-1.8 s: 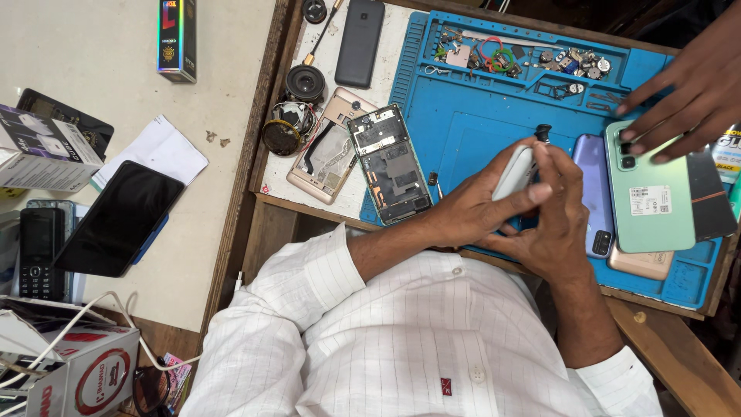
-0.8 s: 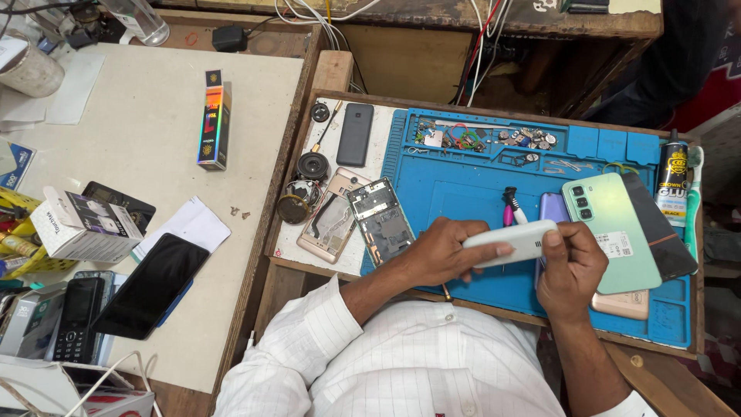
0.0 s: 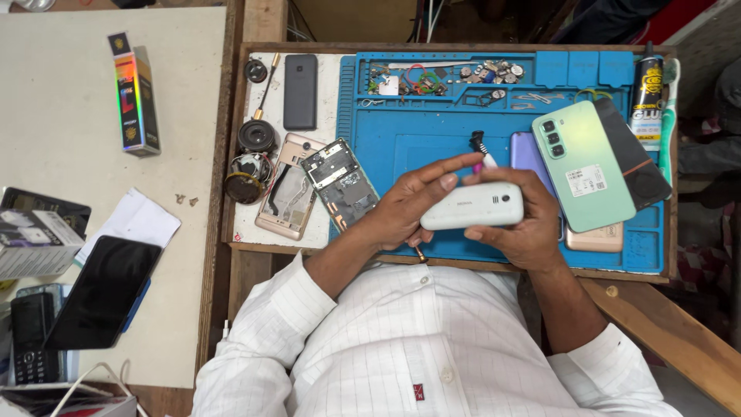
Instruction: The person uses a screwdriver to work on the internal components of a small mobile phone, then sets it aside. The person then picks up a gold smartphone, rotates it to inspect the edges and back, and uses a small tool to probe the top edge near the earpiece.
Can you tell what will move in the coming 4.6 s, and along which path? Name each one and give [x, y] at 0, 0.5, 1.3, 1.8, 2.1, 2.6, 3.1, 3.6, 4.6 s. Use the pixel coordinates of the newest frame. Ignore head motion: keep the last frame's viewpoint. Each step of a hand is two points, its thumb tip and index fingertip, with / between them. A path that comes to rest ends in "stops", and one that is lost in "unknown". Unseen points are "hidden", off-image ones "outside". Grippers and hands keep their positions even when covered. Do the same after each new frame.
white Nokia keypad phone: [472, 206] [465, 205] [441, 198] [450, 197] [452, 201] [455, 209] [448, 205] [447, 201] [350, 164]
gold smartphone without back cover: [291, 186] [291, 186] [288, 200] [374, 177] [445, 187] [475, 165] [483, 160] [500, 156] [508, 153]
disassembled green-edged phone chassis: [342, 185] [342, 185] [342, 185] [342, 185] [342, 185] [355, 186] [325, 193] [304, 178] [308, 187]
left hand: [449, 176]/[476, 158] [342, 187]/[327, 162] [298, 237]/[255, 184] [349, 210]/[347, 218] [424, 234]/[408, 238] [417, 229]/[377, 161] [362, 229]/[357, 186] [351, 195]/[351, 176] [369, 153]/[342, 121]
right hand: [469, 232]/[489, 176] [470, 193]/[482, 174] [451, 205]/[463, 186] [455, 228]/[452, 202] [463, 220]/[459, 219] [486, 194]/[483, 194] [501, 185]/[493, 186] [518, 179]/[510, 177] [529, 170]/[519, 168]

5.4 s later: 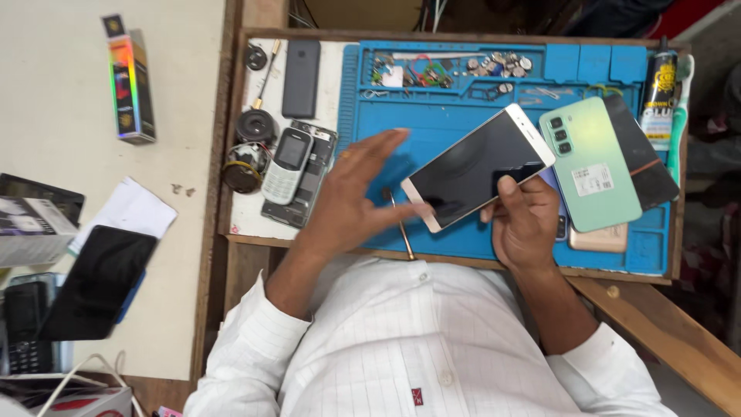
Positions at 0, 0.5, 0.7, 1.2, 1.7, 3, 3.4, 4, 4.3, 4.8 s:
gold smartphone without back cover: [479, 168] [385, 138] [380, 131] [396, 140] [417, 158] [424, 167] [418, 162] [432, 157] [433, 158] [432, 150]
left hand: [421, 214]/[400, 135] [378, 148]/[410, 114] [360, 137]/[402, 117] [407, 156]/[399, 122] [425, 186]/[423, 128] [399, 162]/[443, 166] [389, 148]/[442, 153] [391, 152]/[433, 166] [389, 154]/[430, 166] [389, 155]/[421, 156]
right hand: [505, 181]/[495, 180] [442, 229]/[445, 201] [432, 234]/[435, 210] [430, 227]/[437, 197] [419, 236]/[425, 205] [414, 243]/[427, 212] [424, 235]/[438, 206] [426, 233]/[441, 210] [428, 229]/[448, 202] [428, 226]/[468, 165]

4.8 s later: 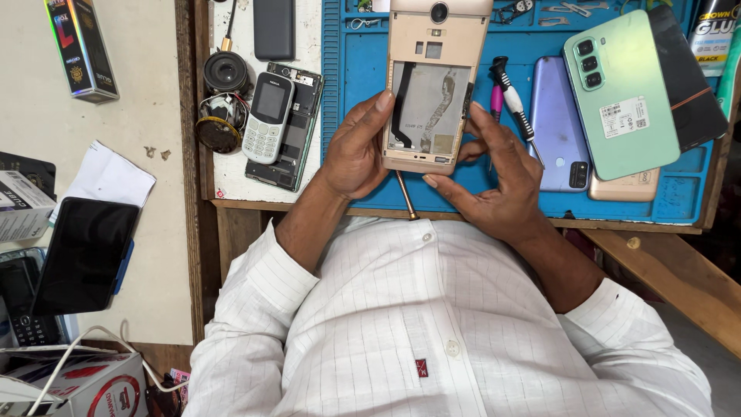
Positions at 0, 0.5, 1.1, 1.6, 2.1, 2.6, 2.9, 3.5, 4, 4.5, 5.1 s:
gold smartphone without back cover: [432, 87] [428, 87] [420, 92] [423, 122] [425, 137] [428, 137] [431, 139] [429, 138] [425, 132] [421, 128] [428, 139]
left hand: [382, 96]/[420, 94] [395, 95]/[419, 68] [399, 102]/[393, 44] [405, 110]/[422, 64] [409, 191]/[431, 81] [425, 183]/[430, 78] [428, 189]/[426, 81] [428, 189]/[423, 78] [425, 182]/[417, 79] [423, 176]/[417, 70] [425, 182]/[428, 78]
right hand: [429, 176]/[475, 103] [431, 178]/[470, 112] [431, 183]/[457, 128] [448, 174]/[457, 132] [466, 122]/[474, 72] [474, 130]/[478, 83] [476, 136]/[477, 92] [482, 130]/[476, 96] [453, 144]/[466, 87] [429, 164]/[463, 81] [469, 126]/[475, 96]

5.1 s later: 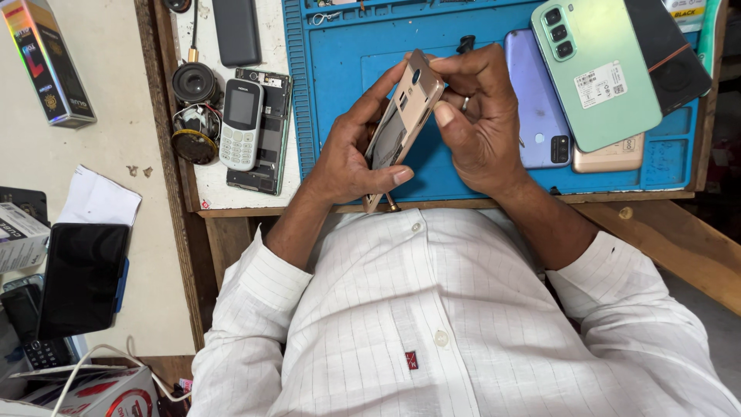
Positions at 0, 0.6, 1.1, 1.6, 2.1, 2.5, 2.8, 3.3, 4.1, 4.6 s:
gold smartphone without back cover: [401, 127] [391, 136] [368, 122] [350, 89] [343, 81] [349, 87] [369, 96] [361, 96] [361, 101] [353, 103]
left hand: [403, 172]/[397, 65] [388, 160]/[415, 92] [319, 99]/[411, 107] [285, 79]/[380, 70] [286, 85]/[377, 78] [298, 78]/[375, 78] [330, 87]/[372, 59] [349, 94]/[340, 40] [368, 106]/[326, 44] [375, 99]/[347, 53]
right hand: [438, 111]/[442, 78] [428, 113]/[442, 69] [446, 94]/[430, 58] [396, 141]/[399, 102] [396, 151]/[392, 140] [395, 150]/[393, 141] [402, 129]/[400, 123] [392, 159]/[393, 147] [407, 160]/[404, 146] [400, 157]/[395, 146]

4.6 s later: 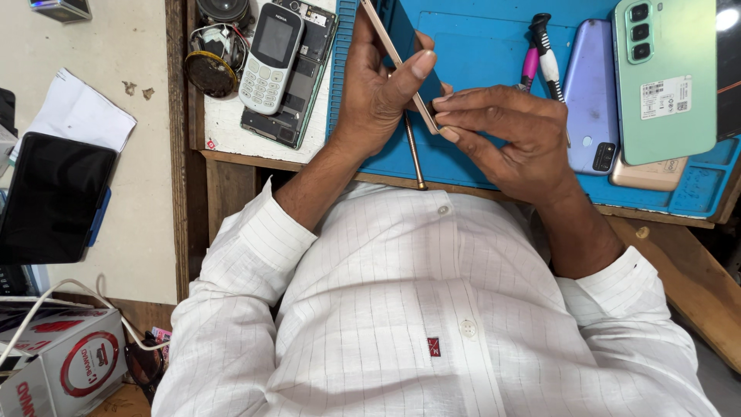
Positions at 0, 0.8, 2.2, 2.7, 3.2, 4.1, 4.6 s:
gold smartphone without back cover: [404, 60] [403, 58] [428, 36] [432, 35] [431, 14] [414, 89] [433, 122]
left hand: [428, 62]/[403, 2] [431, 65]/outside [428, 51]/outside [428, 54]/outside [425, 50]/outside [342, 46]/outside [372, 83]/[468, 33]
right hand: [444, 131]/[442, 118] [444, 130]/[443, 115] [452, 126]/[463, 85] [445, 134]/[457, 92] [463, 111]/[479, 47] [451, 109]/[459, 81] [425, 131]/[439, 101]

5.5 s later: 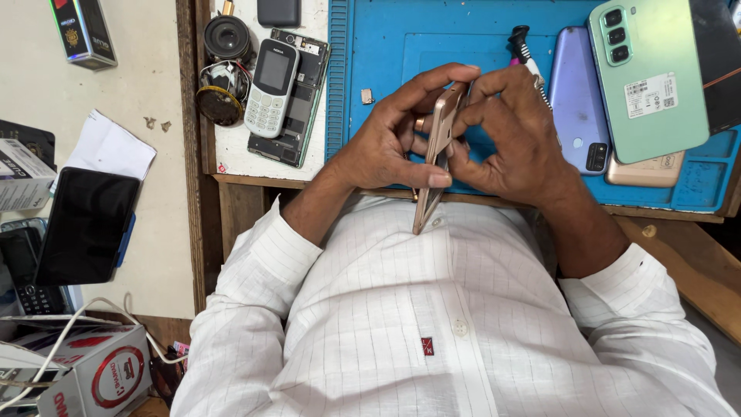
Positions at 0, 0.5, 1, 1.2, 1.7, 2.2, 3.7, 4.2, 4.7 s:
gold smartphone without back cover: [435, 156] [436, 151] [438, 151] [426, 132] [388, 79] [393, 76] [404, 82] [401, 92] [393, 93]
left hand: [448, 181]/[460, 73] [444, 164]/[450, 65] [450, 166]/[457, 63] [415, 130]/[450, 40] [337, 53]/[404, 29] [365, 61]/[360, 14] [396, 94]/[371, 4] [367, 46]/[401, 31] [373, 46]/[414, 31]
right hand: [447, 141]/[461, 125] [444, 123]/[462, 113] [442, 114]/[473, 113] [441, 120]/[471, 97] [425, 164]/[447, 125] [430, 147]/[437, 118] [433, 141]/[446, 123] [427, 163]/[443, 124] [423, 176]/[430, 120]

